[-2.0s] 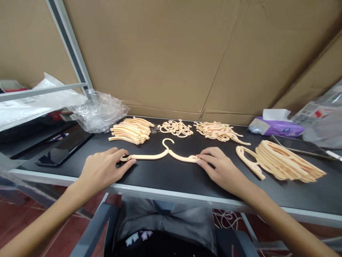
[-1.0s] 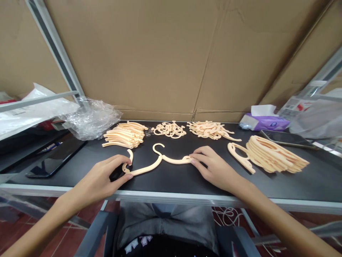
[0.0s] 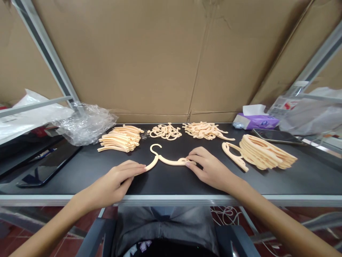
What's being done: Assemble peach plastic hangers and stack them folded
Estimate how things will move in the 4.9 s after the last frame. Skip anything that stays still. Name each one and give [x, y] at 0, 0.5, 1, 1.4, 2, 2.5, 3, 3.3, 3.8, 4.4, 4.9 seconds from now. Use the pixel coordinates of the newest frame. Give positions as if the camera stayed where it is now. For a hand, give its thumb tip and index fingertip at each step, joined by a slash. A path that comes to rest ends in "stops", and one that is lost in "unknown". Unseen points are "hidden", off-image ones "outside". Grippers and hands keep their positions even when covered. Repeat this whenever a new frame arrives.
peach folding hanger: [159, 158] [160, 159] [163, 160] [165, 166] [172, 170] [179, 164] [178, 163] [181, 157] [232, 150] [240, 153] [237, 154]
left hand: [135, 176]/[150, 171] [143, 169]/[152, 168] [143, 166]/[155, 167] [146, 166]/[155, 168] [167, 183]/[169, 163] [169, 170]/[175, 163] [166, 166]/[178, 157] [169, 167]/[176, 151] [170, 174]/[177, 160] unknown
right hand: [188, 163]/[184, 164] [187, 167]/[187, 169] [191, 164]/[188, 164] [193, 163]/[185, 164] [195, 166]/[182, 166] [191, 168]/[184, 166] [183, 175]/[181, 158] [190, 167]/[188, 153] [240, 161]/[248, 149] [244, 158]/[257, 155] [245, 156]/[253, 154]

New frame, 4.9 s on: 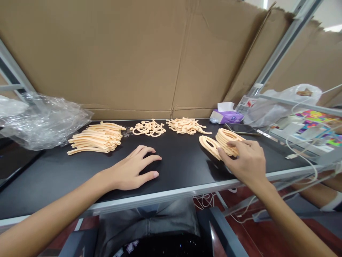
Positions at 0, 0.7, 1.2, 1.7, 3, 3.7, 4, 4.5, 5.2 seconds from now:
peach folding hanger: [215, 146] [214, 146] [183, 149] [164, 162] [154, 157] [155, 157] [156, 157] [159, 157] [161, 159]
left hand: [157, 174]/[162, 161] [157, 174]/[161, 162] [156, 166]/[160, 154] [158, 170]/[163, 169] [139, 166]/[152, 162] [147, 170]/[152, 165] [149, 170]/[155, 165] [152, 169]/[155, 170] [155, 173]/[161, 172]
right hand: [221, 148]/[227, 146] [221, 150]/[222, 153] [191, 156]/[189, 157] [169, 169]/[169, 167] [179, 164]/[173, 161] [170, 169]/[160, 162] [168, 171]/[158, 166] [182, 163]/[176, 162] [177, 163]/[172, 163]

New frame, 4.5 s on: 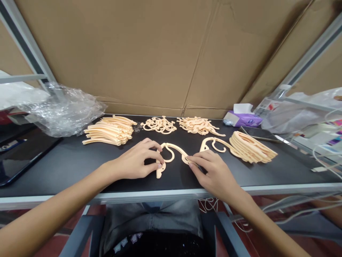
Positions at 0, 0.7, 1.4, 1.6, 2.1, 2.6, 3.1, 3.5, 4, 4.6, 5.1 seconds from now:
peach folding hanger: [169, 154] [171, 156] [171, 156] [171, 155] [174, 157] [173, 157] [173, 157] [173, 157] [176, 158] [187, 161] [187, 164]
left hand: [162, 165]/[165, 167] [165, 170]/[170, 169] [166, 162]/[173, 160] [167, 159]/[171, 157] [168, 157]/[169, 160] [173, 157]/[176, 161] [172, 157]/[178, 159] [174, 157]/[178, 161] [175, 156]/[179, 157] [167, 144]/[171, 143] [175, 157]/[179, 152]
right hand: [192, 163]/[186, 161] [187, 162]/[182, 161] [172, 175]/[177, 160] [172, 175]/[178, 159] [174, 174]/[178, 160] [174, 174]/[177, 161] [174, 175]/[176, 160] [174, 175]/[175, 161] [181, 173]/[179, 157] [206, 176]/[203, 173] [204, 181]/[198, 164]

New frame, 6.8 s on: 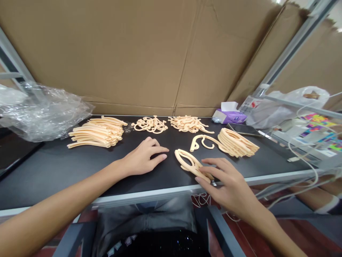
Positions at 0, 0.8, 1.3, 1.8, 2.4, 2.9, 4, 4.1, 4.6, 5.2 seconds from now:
peach folding hanger: [190, 164] [173, 168] [172, 163] [172, 164] [172, 166] [172, 166] [172, 165] [172, 165] [182, 162] [221, 138]
left hand: [166, 156]/[170, 152] [173, 179]/[176, 167] [172, 178]/[176, 163] [172, 175]/[175, 166] [172, 175]/[179, 162] [173, 176]/[176, 166] [173, 176]/[176, 166] [173, 175]/[176, 167] [169, 160]/[172, 149] [180, 160]/[180, 150]
right hand: [200, 176]/[198, 171] [181, 182]/[175, 178] [180, 179]/[176, 177] [188, 161]/[182, 159] [177, 181]/[174, 162] [177, 178]/[174, 163] [178, 179]/[174, 164] [178, 177]/[175, 163] [192, 172]/[190, 159] [218, 145]/[229, 137]

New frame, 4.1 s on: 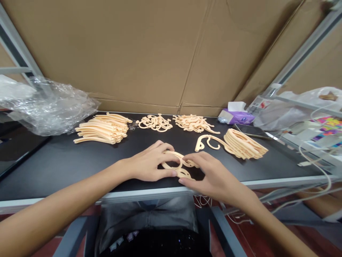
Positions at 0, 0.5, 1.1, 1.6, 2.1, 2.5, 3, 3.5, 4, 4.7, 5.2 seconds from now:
peach folding hanger: [178, 164] [189, 161] [228, 138] [238, 140] [227, 140] [223, 143] [223, 143] [220, 146] stops
peach folding hanger: [210, 141] [210, 141] [210, 141] [217, 144] [220, 148] hidden hidden hidden hidden hidden hidden
curved peach hanger arm: hidden hidden hidden hidden hidden hidden hidden hidden hidden [111, 125] [102, 133]
left hand: [178, 175]/[181, 166] [174, 159]/[177, 148] [185, 159]/[185, 149] [215, 160]/[216, 154] [216, 161]/[216, 157] [178, 165]/[181, 160] [169, 155]/[171, 150] [125, 122]/[132, 117] [106, 141]/[112, 133] [110, 130]/[113, 125] [91, 105]/[97, 110]
right hand: [183, 177]/[180, 162] [197, 172]/[195, 159] [225, 146]/[237, 138] [235, 145]/[247, 139] [225, 147]/[234, 138] [223, 147]/[231, 140] [221, 147]/[227, 143] [163, 130]/[161, 131] [165, 132]/[163, 132] [145, 140]/[144, 142] [109, 136]/[113, 136]

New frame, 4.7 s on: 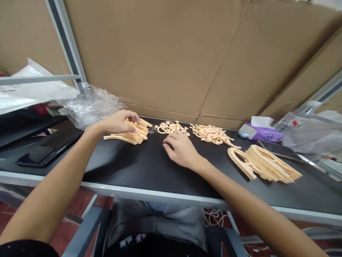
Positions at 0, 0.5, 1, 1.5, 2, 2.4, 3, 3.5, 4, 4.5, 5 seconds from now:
curved peach hanger arm: [137, 126] [129, 132] [160, 134] [177, 151] [177, 152] [178, 151] [177, 151] [180, 153] [175, 153] stops
peach hanger hook: hidden hidden hidden hidden hidden hidden [187, 136] [180, 141] [175, 133] [168, 137] [162, 137]
left hand: [135, 130]/[137, 126] [124, 107]/[127, 112] [139, 116]/[141, 118] [162, 151]/[165, 150] [162, 150]/[163, 150] [162, 151]/[161, 151] [162, 151]/[161, 152] [165, 154]/[165, 154] [174, 137]/[171, 141] [167, 134]/[162, 143] [162, 136]/[153, 142]
right hand: [165, 144]/[163, 145] [133, 135]/[136, 136] [178, 137]/[179, 142] [199, 142]/[197, 145] [217, 139]/[211, 133] [214, 138]/[210, 134] [188, 138]/[181, 137] [186, 145]/[183, 146] [174, 138]/[170, 140] [172, 149]/[173, 140] [169, 155]/[170, 150]

